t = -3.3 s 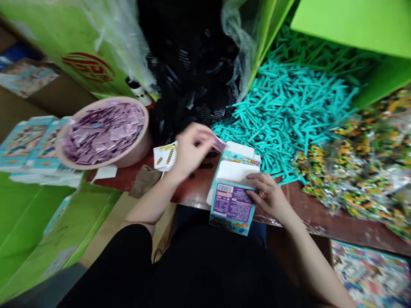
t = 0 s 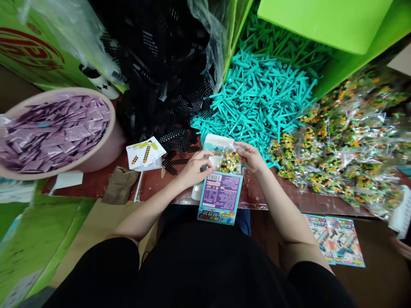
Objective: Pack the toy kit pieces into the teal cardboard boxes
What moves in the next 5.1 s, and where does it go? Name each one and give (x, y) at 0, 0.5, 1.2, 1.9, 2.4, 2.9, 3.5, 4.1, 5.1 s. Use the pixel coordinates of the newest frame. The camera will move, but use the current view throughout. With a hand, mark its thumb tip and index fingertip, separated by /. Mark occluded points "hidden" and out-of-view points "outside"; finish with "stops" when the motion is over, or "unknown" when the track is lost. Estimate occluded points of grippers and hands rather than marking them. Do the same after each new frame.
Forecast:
teal cardboard toy box: (220, 193) (224, 196) (224, 195) (225, 200) (228, 209) (232, 210) (235, 214) (235, 206) (254, 216)
left hand: (214, 169)/(212, 171) (215, 177)/(215, 175) (217, 184)/(215, 174) (219, 179)/(217, 183) (219, 190)/(224, 185) (225, 184)/(227, 184) (228, 192)/(229, 191) (227, 190)/(227, 182) (248, 205)/(245, 194)
right hand: (236, 151)/(234, 145) (237, 165)/(237, 158) (233, 185)/(233, 178) (241, 181)/(241, 177) (247, 192)/(238, 187) (245, 187)/(238, 184) (249, 195)/(243, 193) (262, 182)/(259, 175) (294, 206)/(278, 189)

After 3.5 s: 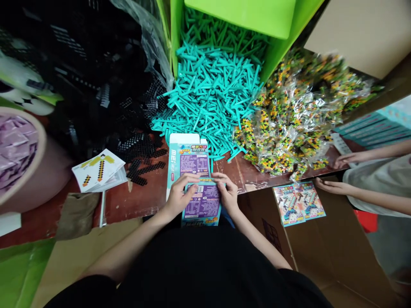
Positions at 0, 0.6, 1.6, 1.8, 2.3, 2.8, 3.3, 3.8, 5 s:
teal cardboard toy box: (202, 202) (205, 194) (221, 199) (246, 203) (296, 199) (308, 197) (301, 189) (301, 189) (310, 168)
left hand: (197, 183)/(199, 182) (198, 181)/(199, 173) (218, 190)/(216, 180) (246, 202)/(242, 186) (237, 193)/(242, 182) (236, 198)/(239, 195) (234, 200)/(239, 197) (233, 202)/(238, 200) (213, 182)/(217, 179)
right hand: (219, 180)/(214, 180) (231, 165)/(228, 160) (255, 179)/(243, 168) (253, 209)/(242, 176) (312, 214)/(309, 197) (325, 212)/(321, 197) (310, 204)/(312, 193) (305, 208)/(306, 194) (271, 183)/(277, 171)

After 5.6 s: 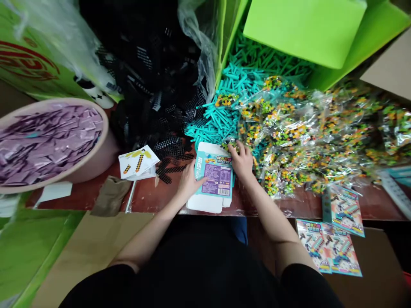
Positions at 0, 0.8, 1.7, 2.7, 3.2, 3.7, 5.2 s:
teal cardboard toy box: (214, 177) (215, 176) (214, 194) (213, 211) (215, 216) (215, 226) (221, 204)
left hand: (205, 177)/(196, 158) (204, 174)/(200, 160) (202, 180)/(205, 173) (211, 182)/(213, 180) (203, 198)/(211, 193) (202, 208)/(208, 204) (208, 148)/(206, 151)
right hand: (234, 154)/(228, 143) (224, 176)/(233, 165) unknown

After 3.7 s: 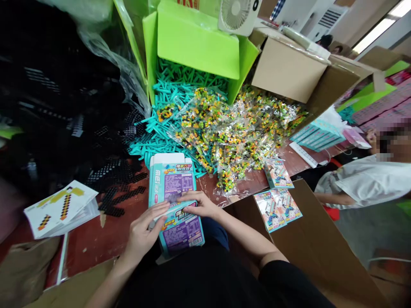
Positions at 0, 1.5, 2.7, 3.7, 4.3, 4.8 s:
teal cardboard toy box: (180, 228) (181, 204) (178, 185) (181, 190) (174, 199) (177, 209)
white instruction card: (61, 207) (61, 207) (55, 192) hidden hidden hidden
black perforated plastic plate: hidden hidden (123, 177) (189, 135) hidden hidden
left hand: (163, 216)/(168, 210) (149, 154)/(150, 158) (71, 197)/(80, 196) (171, 165)/(173, 167) (69, 157)/(69, 154) unknown
right hand: (183, 212)/(177, 203) (191, 188)/(189, 171) (126, 184)/(130, 184) (200, 138)/(202, 132) (166, 180)/(170, 180) (167, 203)/(172, 193)

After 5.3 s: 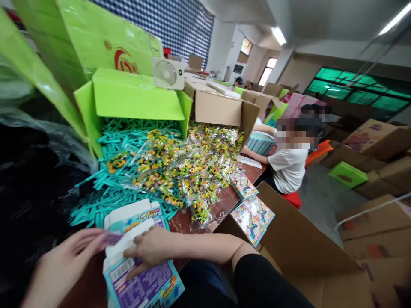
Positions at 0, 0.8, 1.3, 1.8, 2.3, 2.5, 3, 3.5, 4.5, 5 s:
teal cardboard toy box: (141, 275) (132, 258) (138, 251) (138, 252) (134, 263) (133, 268) (134, 255) (130, 260) stops
teal plastic stick piece: hidden hidden hidden (78, 172) (113, 230) hidden hidden hidden hidden hidden
clear bag of colorful bricks: hidden hidden hidden hidden (185, 201) (185, 201) (188, 197) (119, 208) (126, 216) (114, 219)
left hand: (116, 226)/(118, 230) (120, 231)/(119, 242) (92, 198)/(93, 200) (84, 186)/(90, 186) (117, 229)/(120, 228) (119, 241)/(121, 249) (122, 230)/(125, 236) (106, 207)/(112, 207) outside outside
right hand: (127, 273)/(129, 251) (123, 247)/(126, 236) (122, 237)/(127, 227) (123, 232)/(127, 225) (120, 249)/(123, 241) (139, 239)/(138, 232) (171, 196)/(171, 195) (137, 197)/(137, 186) (121, 213)/(125, 213) (114, 214)/(108, 207)

